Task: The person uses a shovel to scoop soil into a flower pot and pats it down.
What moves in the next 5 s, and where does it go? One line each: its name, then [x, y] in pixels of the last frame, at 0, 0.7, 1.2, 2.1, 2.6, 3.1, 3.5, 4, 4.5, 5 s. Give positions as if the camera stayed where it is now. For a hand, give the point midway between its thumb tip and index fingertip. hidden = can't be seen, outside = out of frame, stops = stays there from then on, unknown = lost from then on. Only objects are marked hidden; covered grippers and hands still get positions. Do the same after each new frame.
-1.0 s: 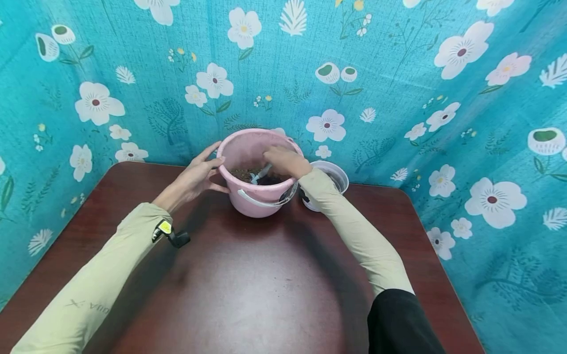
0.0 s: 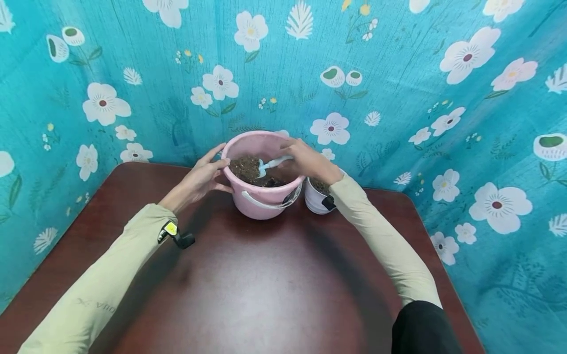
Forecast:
small light blue shovel: [264, 167] [284, 156] [311, 152] [352, 165] [352, 162] [331, 147] [285, 155] [270, 173] [261, 176] [259, 180]
right hand: [278, 164] [302, 154] [332, 154] [371, 164] [371, 155] [353, 146] [301, 149] [279, 167] [271, 169] [268, 176]

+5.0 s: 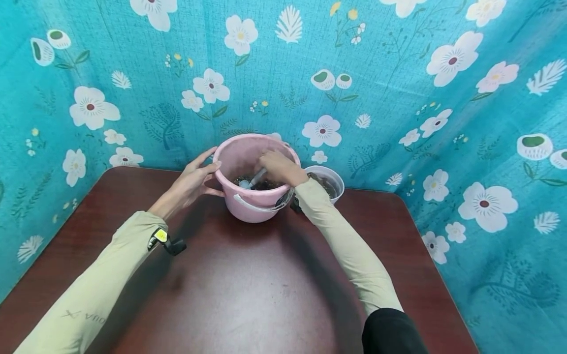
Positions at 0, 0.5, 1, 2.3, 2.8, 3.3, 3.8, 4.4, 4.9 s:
small light blue shovel: [251, 183] [253, 184] [252, 184] [259, 165] [272, 157] [291, 155] [317, 156] [345, 164] [347, 164]
right hand: [260, 179] [268, 174] [266, 177] [279, 162] [294, 156] [312, 154] [338, 159] [368, 165] [368, 156]

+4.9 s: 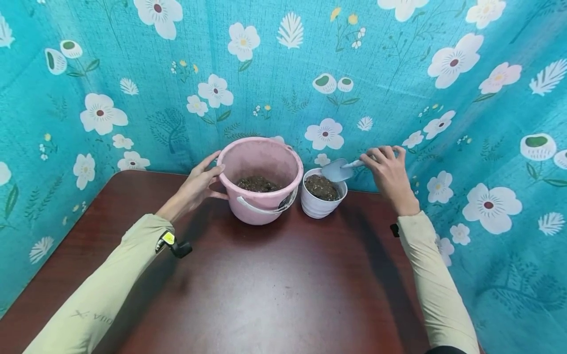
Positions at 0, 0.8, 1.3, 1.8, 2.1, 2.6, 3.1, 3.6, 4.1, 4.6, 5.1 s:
small light blue shovel: [349, 166] [297, 147] [275, 181] [269, 187] [266, 188] [254, 178] [255, 168] [263, 160] [280, 156] [310, 152] [344, 157]
right hand: [370, 158] [319, 146] [283, 169] [277, 185] [273, 185] [267, 171] [272, 162] [281, 156] [298, 155] [331, 152] [365, 158]

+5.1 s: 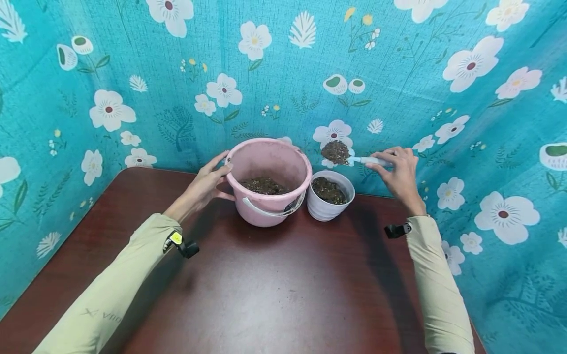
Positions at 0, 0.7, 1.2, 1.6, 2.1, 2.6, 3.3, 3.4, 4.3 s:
small light blue shovel: [353, 159] [358, 171] [359, 163] [345, 152] [280, 173] [271, 175] [265, 186] [264, 186] [277, 169]
right hand: [375, 161] [380, 167] [382, 162] [367, 150] [297, 164] [280, 169] [276, 178] [276, 177] [295, 166]

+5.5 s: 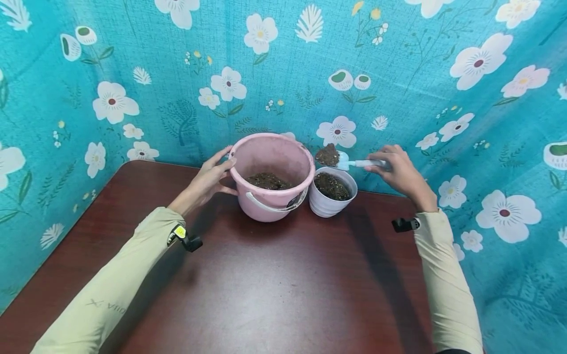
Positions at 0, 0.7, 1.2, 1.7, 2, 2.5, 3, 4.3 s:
small light blue shovel: [347, 162] [367, 174] [371, 162] [361, 178] [357, 188] [357, 185] [358, 184] [338, 148]
right hand: [371, 165] [387, 174] [392, 165] [376, 184] [371, 188] [369, 186] [367, 186] [357, 150]

